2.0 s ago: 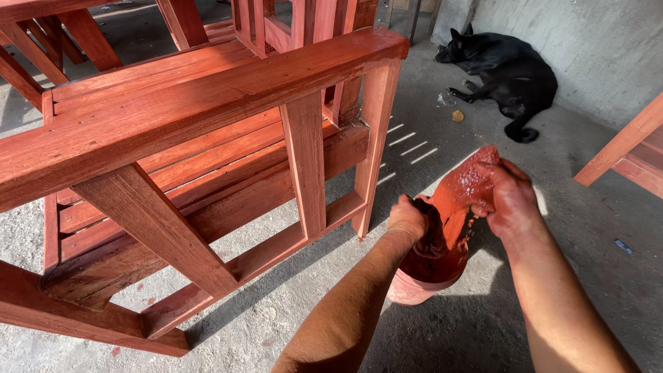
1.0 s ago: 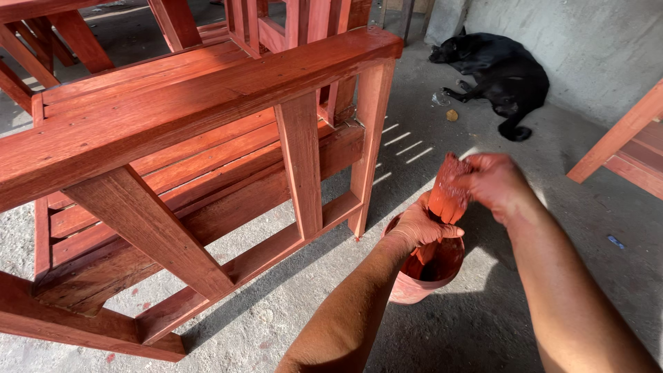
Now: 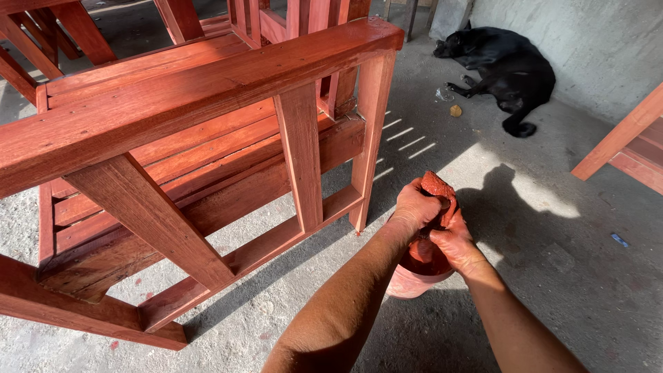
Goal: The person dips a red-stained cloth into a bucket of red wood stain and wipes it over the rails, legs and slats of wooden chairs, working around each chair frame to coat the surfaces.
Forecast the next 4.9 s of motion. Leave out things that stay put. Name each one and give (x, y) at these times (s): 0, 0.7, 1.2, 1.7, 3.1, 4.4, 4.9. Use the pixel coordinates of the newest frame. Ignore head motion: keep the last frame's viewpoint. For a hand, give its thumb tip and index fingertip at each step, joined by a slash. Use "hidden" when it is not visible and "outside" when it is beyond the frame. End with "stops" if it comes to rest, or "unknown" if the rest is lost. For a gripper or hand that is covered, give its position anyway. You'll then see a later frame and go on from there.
red-stained cloth: (435, 209) (433, 246) (429, 234) (428, 239) (441, 223) (436, 230) (437, 229)
left hand: (446, 202)/(434, 187) (435, 233)/(461, 207) (419, 236)/(424, 220) (417, 248)/(415, 240) (441, 207)/(427, 187) (437, 207)/(423, 190) (433, 213)/(421, 193)
right hand: (422, 231)/(432, 195) (418, 238)/(421, 211) (404, 249)/(410, 222) (408, 247)/(415, 238) (424, 225)/(432, 213) (446, 223)/(434, 218) (443, 213)/(433, 219)

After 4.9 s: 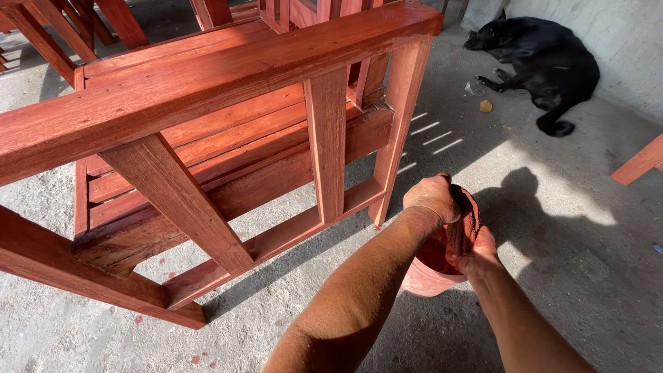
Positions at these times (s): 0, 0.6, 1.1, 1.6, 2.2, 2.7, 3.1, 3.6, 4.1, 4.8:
red-stained cloth: (459, 228) (451, 227) (441, 205) (442, 190) (406, 187) (365, 217) (349, 212) (348, 222) (367, 203) (360, 195)
left hand: (457, 210)/(445, 190) (461, 207)/(449, 199) (450, 166)/(442, 152) (450, 196)/(433, 172) (392, 180)/(389, 168) (339, 180)/(357, 181) (307, 218)/(308, 195) (348, 203)/(347, 198) (377, 254)/(381, 212) (379, 214)/(359, 196)
right hand: (466, 212)/(455, 217) (456, 215)/(443, 227) (455, 209)/(453, 178) (463, 178)/(465, 180) (409, 159)/(401, 154) (361, 161)/(361, 165) (352, 172)/(350, 175) (344, 180)/(342, 178) (385, 157)/(377, 153) (349, 155)/(355, 124)

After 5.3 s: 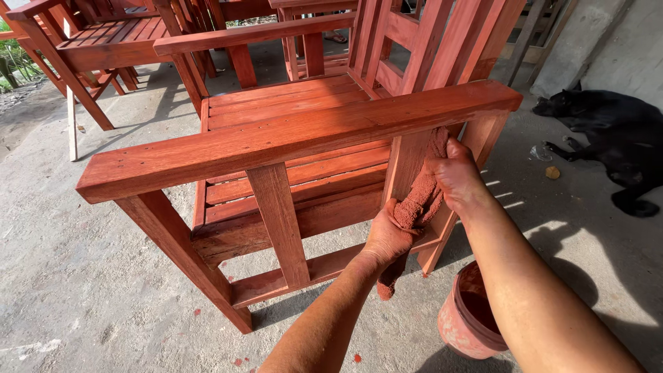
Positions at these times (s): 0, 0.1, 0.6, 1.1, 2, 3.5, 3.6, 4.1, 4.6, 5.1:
red-stained cloth: (416, 204) (414, 205) (412, 203) (401, 238) (408, 214) (383, 268) (385, 272) (386, 275) (370, 275) (364, 286)
left hand: (428, 232)/(411, 212) (421, 233)/(405, 210) (416, 229)/(402, 205) (393, 257)/(382, 243) (398, 232)/(388, 218) (371, 275)/(372, 261) (374, 277)/(374, 265) (376, 285)/(374, 272) (361, 285)/(357, 272) (379, 304)/(369, 282)
right hand: (423, 161)/(422, 134) (426, 168)/(425, 131) (425, 170)/(429, 138) (412, 223)/(413, 204) (417, 195)/(424, 169) (396, 260)/(398, 241) (399, 263)/(398, 248) (400, 267)/(398, 248) (383, 249)/(370, 253) (374, 256)/(377, 260)

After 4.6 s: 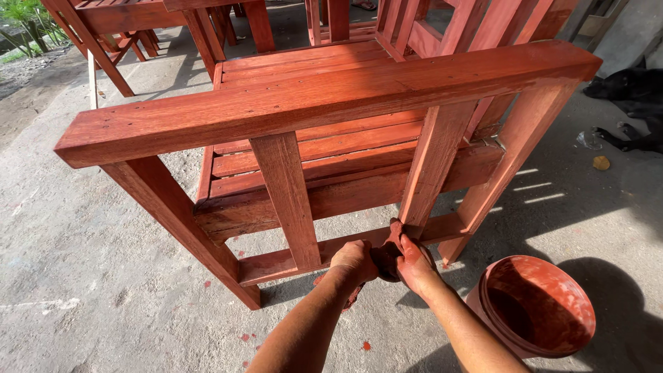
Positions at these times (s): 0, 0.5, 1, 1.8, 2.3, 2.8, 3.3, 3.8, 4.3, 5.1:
red-stained cloth: (384, 259) (377, 270) (382, 263) (396, 211) (413, 167) (405, 214) (405, 190) (410, 180) (394, 220) (388, 231)
left hand: (375, 269)/(371, 255) (393, 290)/(383, 266) (378, 265)/(367, 250) (396, 232)/(390, 204) (412, 190)/(405, 161) (422, 238)/(407, 216) (414, 206)/(407, 185) (427, 196)/(411, 178) (407, 242)/(395, 220) (394, 248)/(386, 234)
right hand: (401, 234)/(386, 236) (390, 240)/(393, 244) (393, 250)/(391, 241) (413, 195)/(405, 186) (428, 143)/(416, 122) (421, 204)/(418, 164) (421, 150)/(427, 135) (428, 146)/(432, 120) (411, 211)/(415, 180) (401, 226)/(409, 208)

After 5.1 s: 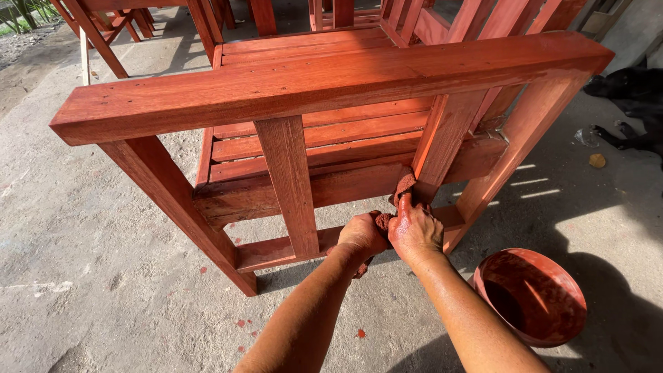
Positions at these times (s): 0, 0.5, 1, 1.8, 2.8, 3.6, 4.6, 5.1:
red-stained cloth: (385, 222) (381, 252) (365, 272) (317, 276) (321, 243) (318, 196) (324, 210) (345, 218)
left hand: (390, 239)/(383, 225) (392, 272)/(381, 251) (352, 275)/(350, 267) (292, 283)/(297, 270) (304, 258)/(308, 247) (312, 227)/(317, 208) (309, 239)/(321, 215) (326, 241)/(336, 226)
right hand: (398, 218)/(407, 199) (388, 247)/(393, 226) (380, 255)/(383, 236) (328, 257)/(327, 252) (334, 220)/(337, 214) (333, 169)/(326, 154) (343, 194)/(337, 158) (358, 212)/(346, 190)

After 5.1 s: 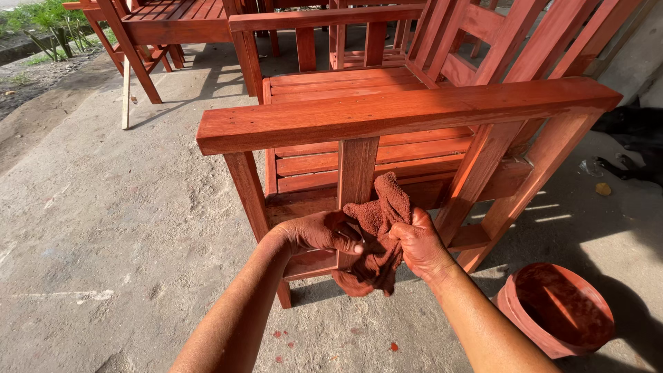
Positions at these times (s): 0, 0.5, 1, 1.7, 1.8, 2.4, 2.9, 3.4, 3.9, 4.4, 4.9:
red-stained cloth: (377, 234) (373, 250) (372, 249) (342, 226) (340, 228) (351, 221) (349, 226) (369, 254) (365, 237) (369, 264) (371, 251)
left hand: (363, 254)/(368, 242) (382, 241)/(378, 214) (377, 242)/(372, 226) (314, 182)/(317, 170) (292, 185)/(292, 174) (357, 190)/(338, 163) (352, 191)/(334, 153) (350, 238)/(329, 204) (349, 214)/(326, 181) (343, 244)/(333, 220) (351, 231)/(340, 206)
right hand: (389, 229)/(378, 209) (386, 234)/(375, 211) (382, 223)/(382, 207) (370, 256)/(357, 239) (375, 250)/(359, 234) (361, 265)/(347, 238) (354, 253)/(345, 242) (369, 263)/(368, 266) (361, 245)/(361, 248) (381, 274)/(368, 262) (372, 257)/(365, 250)

